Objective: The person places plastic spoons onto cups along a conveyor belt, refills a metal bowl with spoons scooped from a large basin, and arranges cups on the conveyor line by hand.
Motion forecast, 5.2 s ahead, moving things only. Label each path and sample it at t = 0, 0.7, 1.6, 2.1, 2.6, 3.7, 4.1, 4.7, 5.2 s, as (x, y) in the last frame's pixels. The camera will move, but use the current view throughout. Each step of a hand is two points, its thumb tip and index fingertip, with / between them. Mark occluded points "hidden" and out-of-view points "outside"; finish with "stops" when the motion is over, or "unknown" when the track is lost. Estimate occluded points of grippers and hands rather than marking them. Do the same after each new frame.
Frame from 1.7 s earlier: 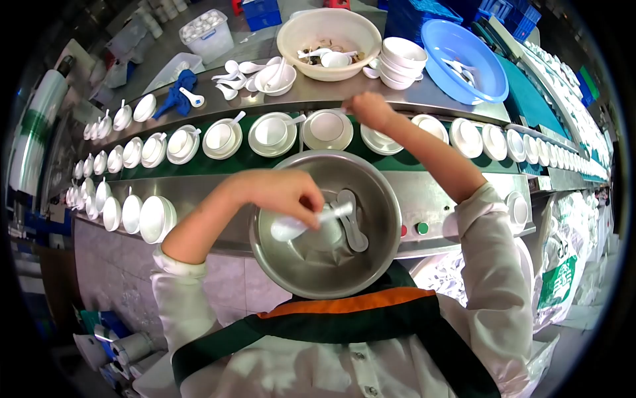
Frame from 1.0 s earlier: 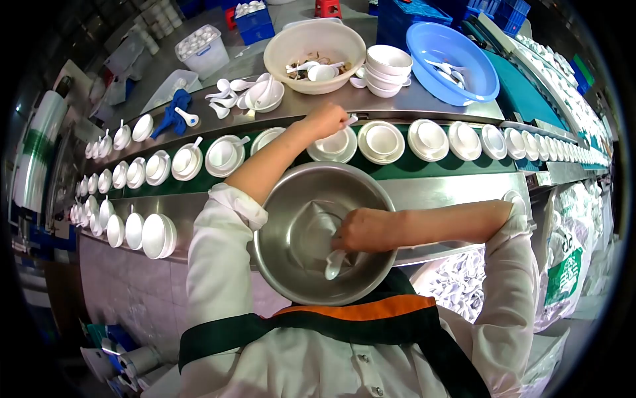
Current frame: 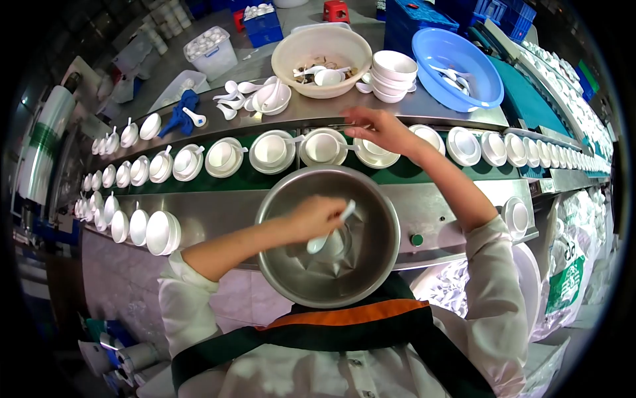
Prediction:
round metal bowl: (327, 237) (330, 237) (449, 294) (419, 300) (449, 332) (250, 240) stops
white plastic spoon: (331, 228) (350, 132) hidden hidden hidden hidden hidden hidden hidden
white plastic spoon: hidden hidden hidden hidden hidden hidden hidden (194, 128) (190, 150)
left hand: (342, 221)/(341, 218) (271, 227)/(275, 221) (452, 303)/(475, 292) (435, 296)/(436, 292) (440, 326)/(444, 320) (192, 222)/(181, 197) (195, 224)/(201, 215) (187, 135)/(188, 135) (186, 146)/(184, 137)
right hand: (349, 135)/(346, 117) (372, 142)/(371, 117) (382, 376)/(402, 368) (430, 306)/(445, 308) (461, 352)/(468, 348) (213, 179)/(217, 165) (216, 201)/(217, 193) (257, 235)/(262, 220) (228, 132)/(233, 128)

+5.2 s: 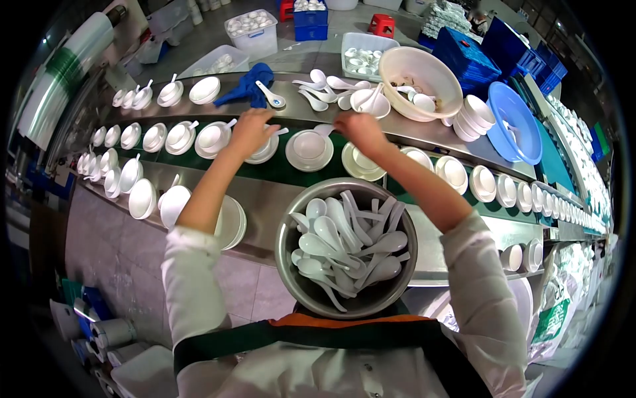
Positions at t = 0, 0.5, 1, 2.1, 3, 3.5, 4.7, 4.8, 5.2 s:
white plastic spoon: (326, 129) (305, 143) (305, 143) hidden hidden hidden hidden hidden hidden
white plastic spoon: hidden hidden (374, 141) (320, 134) (320, 134) (320, 134) hidden hidden hidden
white plastic spoon: hidden hidden hidden hidden (346, 154) (373, 130) (316, 129) stops
white plastic spoon: hidden hidden hidden hidden hidden (393, 211) (368, 154) stops
white plastic spoon: hidden hidden hidden hidden hidden hidden (383, 127) (385, 119) (386, 143)
white plastic spoon: hidden hidden hidden hidden hidden hidden (422, 180) (442, 148) (433, 154)
left hand: (275, 127)/(274, 115) (333, 253)/(339, 247) (330, 250)/(334, 248) (325, 167)/(331, 151) (345, 137)/(349, 137) (375, 126)/(370, 124) (395, 120)/(382, 120) (394, 111)/(382, 113) (383, 153)/(375, 146)
right hand: (334, 127)/(337, 124) (359, 208)/(349, 207) (379, 144)/(379, 136) (373, 147)/(375, 137) (370, 142)/(371, 135) (421, 206)/(423, 198) (442, 178)/(437, 173) (461, 151)/(457, 145) (437, 165)/(437, 147)

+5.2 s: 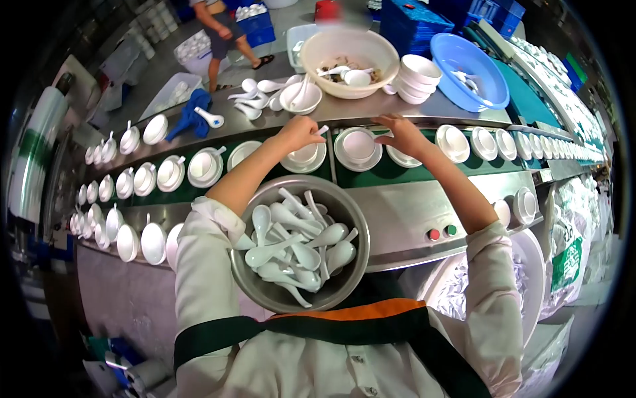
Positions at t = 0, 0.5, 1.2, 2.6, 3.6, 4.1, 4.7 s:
white plastic spoon: (321, 131) (292, 141) (292, 141) hidden hidden hidden hidden
white plastic spoon: (360, 130) (352, 141) hidden hidden hidden hidden hidden
white plastic spoon: hidden hidden hidden hidden (275, 115) (292, 130) (254, 138)
small white cup: hidden hidden hidden hidden (509, 149) (509, 149) (474, 140)
left hand: (320, 142)/(312, 137) (287, 226)/(290, 214) (291, 165)/(288, 171) (291, 176)/(284, 167) (277, 117)/(277, 114) (265, 150)/(264, 132) (285, 238)/(284, 228)
right hand: (380, 138)/(374, 119) (330, 216)/(327, 212) (350, 131)/(345, 127) (290, 180)/(283, 171) (316, 135)/(306, 129) (365, 132)/(366, 111) (478, 153)/(475, 157)

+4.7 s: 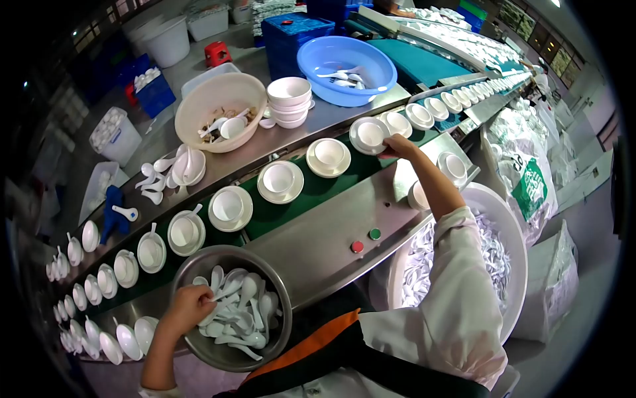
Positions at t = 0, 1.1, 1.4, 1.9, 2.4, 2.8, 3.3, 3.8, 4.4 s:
white plastic spoon: hidden (160, 237) (92, 305) (92, 305) (92, 305) (92, 305) (92, 305) hidden hidden
white plastic spoon: hidden (200, 293) (175, 225) (178, 236) (178, 236) (178, 236) (178, 236) (178, 236) hidden
white plastic spoon: hidden hidden hidden (186, 248) (202, 197) (183, 211) (159, 231) (159, 231) hidden
white plastic spoon: hidden hidden hidden hidden hidden (177, 259) (191, 203) (165, 242) hidden
white plastic spoon: hidden hidden hidden hidden hidden hidden hidden (169, 201) (163, 248)
small white cup: (370, 133) (237, 206) (237, 206) (237, 206) (237, 206) (237, 206) (237, 206) (237, 206) hidden
left hand: (214, 306)/(211, 299) (178, 215)/(171, 200) (179, 281)/(173, 273) (174, 272)/(170, 270) (215, 298)/(210, 293) (165, 259)/(156, 254) (213, 294)/(205, 279) (200, 285)/(188, 269) (148, 269)/(139, 267)
right hand: (381, 143)/(381, 147) (206, 280)/(199, 282) (172, 220)/(170, 215) (164, 223)/(165, 213) (198, 204)/(195, 197) (178, 259)/(175, 253) (190, 199)/(186, 180) (192, 185)/(191, 179) (235, 294)/(220, 291)

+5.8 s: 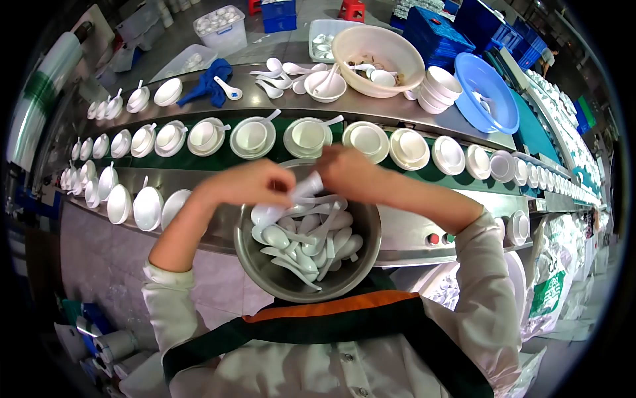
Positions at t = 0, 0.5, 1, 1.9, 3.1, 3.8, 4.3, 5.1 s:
white plastic spoon: (306, 187) (341, 126) (317, 124) (276, 121) hidden hidden hidden hidden
white plastic spoon: (266, 212) (301, 168) (342, 104) (325, 124) (325, 124) hidden hidden hidden
white plastic spoon: hidden hidden (363, 179) (380, 150) (380, 150) hidden hidden hidden
white plastic spoon: hidden hidden hidden hidden hidden hidden (322, 99) (304, 124)
small white cup: (502, 166) (502, 166) (502, 166) (450, 157) (270, 129) stops
left hand: (289, 205)/(291, 199) (306, 157)/(311, 164) (346, 101)/(341, 101) (330, 217)/(332, 208) (359, 137)/(359, 125) (328, 247)/(327, 241) (309, 101)/(308, 99) (356, 238)/(358, 230)
right hand: (326, 179)/(322, 174) (351, 129)/(343, 121) (372, 190)/(371, 182) (457, 151)/(456, 146) (360, 221)/(350, 215) (370, 236)/(360, 234) (391, 107)/(384, 116) (391, 132)/(387, 126)

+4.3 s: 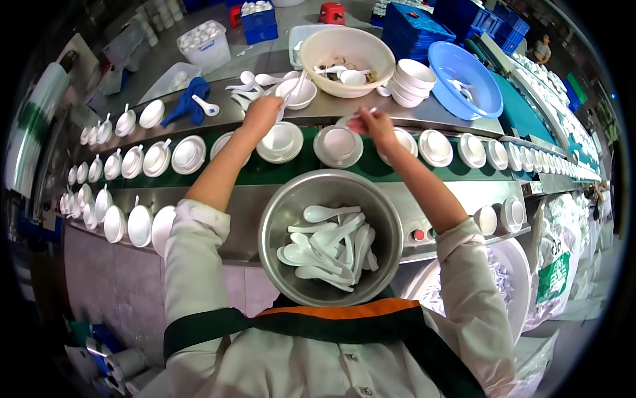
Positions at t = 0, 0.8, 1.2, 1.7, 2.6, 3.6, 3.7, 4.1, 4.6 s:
white plastic spoon: (281, 107) (231, 138) (231, 138) (231, 138) hidden hidden hidden hidden hidden
white plastic spoon: (354, 118) hidden hidden (256, 142) hidden hidden hidden hidden hidden
white plastic spoon: hidden (325, 132) (342, 134) (342, 134) hidden hidden hidden hidden hidden
white plastic spoon: hidden hidden (320, 147) (336, 123) (247, 131) (247, 131) (247, 131) hidden hidden
white plastic spoon: hidden hidden hidden hidden (323, 108) (298, 125) stops
white plastic spoon: hidden hidden hidden hidden hidden hidden (364, 234) (359, 195) (332, 110)
small white cup: hidden (511, 152) (511, 152) (511, 152) (511, 152) (511, 152) (436, 134) (400, 142) (373, 142)
left hand: (278, 109)/(278, 108) (333, 240)/(334, 232) (323, 151)/(317, 149) (318, 253)/(325, 241) (329, 95)/(324, 92) (339, 236)/(351, 226) (338, 235)/(348, 226) (345, 202)/(345, 198) (329, 117)/(324, 115)
right hand: (360, 106)/(355, 115) (353, 130)/(349, 125) (341, 118)/(336, 116) (358, 123)/(356, 119) (344, 240)/(337, 233) (413, 110)/(416, 102) (432, 122)/(432, 116) (406, 145)/(405, 139) (356, 218)/(348, 207)

